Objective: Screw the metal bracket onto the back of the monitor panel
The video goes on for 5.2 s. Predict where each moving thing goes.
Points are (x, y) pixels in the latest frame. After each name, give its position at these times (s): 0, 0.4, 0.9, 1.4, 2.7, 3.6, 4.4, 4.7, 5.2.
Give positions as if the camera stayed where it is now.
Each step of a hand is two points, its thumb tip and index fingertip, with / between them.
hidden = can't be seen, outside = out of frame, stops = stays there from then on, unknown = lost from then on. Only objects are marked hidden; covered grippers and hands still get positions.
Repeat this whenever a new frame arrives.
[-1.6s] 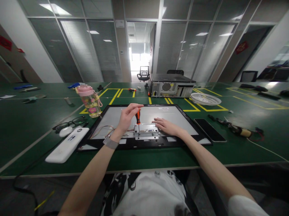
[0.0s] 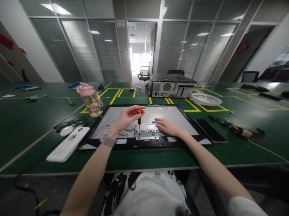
left hand: (142, 115)/(145, 108) (144, 118)/(146, 109) (143, 115)/(146, 107) (143, 118)/(147, 107) (142, 117)/(144, 110) (142, 118)/(146, 108) (142, 116)/(144, 107) (141, 116)/(143, 107) (141, 113)/(140, 104)

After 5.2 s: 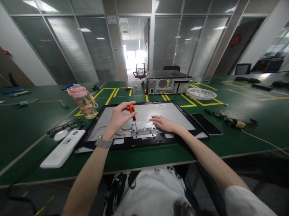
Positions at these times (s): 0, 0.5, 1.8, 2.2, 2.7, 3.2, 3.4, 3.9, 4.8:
orange and black screwdriver: (134, 117) (132, 116) (143, 118) (144, 118) (150, 121) (148, 122) (148, 120) (147, 120) (145, 120)
left hand: (136, 112)/(136, 103) (135, 110)/(133, 102) (143, 112)/(138, 105) (145, 113)/(140, 105) (150, 119)/(152, 110) (149, 116)/(151, 112) (147, 115)/(152, 109) (146, 114)/(150, 106) (147, 117)/(147, 107)

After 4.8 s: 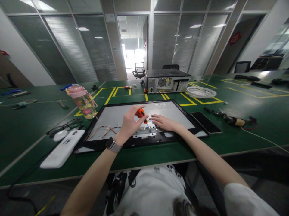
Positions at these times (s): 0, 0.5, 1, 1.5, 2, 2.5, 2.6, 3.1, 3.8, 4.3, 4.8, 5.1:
left hand: (147, 116)/(146, 106) (145, 117)/(146, 103) (146, 117)/(147, 105) (145, 117)/(148, 104) (146, 118)/(149, 105) (146, 117)/(149, 105) (146, 118)/(150, 104) (148, 119)/(149, 105) (147, 117)/(145, 105) (150, 117)/(150, 111) stops

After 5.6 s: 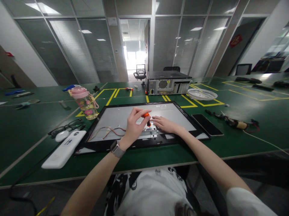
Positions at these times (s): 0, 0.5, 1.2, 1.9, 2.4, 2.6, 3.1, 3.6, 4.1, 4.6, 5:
left hand: (149, 116)/(151, 111) (145, 115)/(150, 109) (146, 114)/(149, 110) (144, 113)/(147, 109) stops

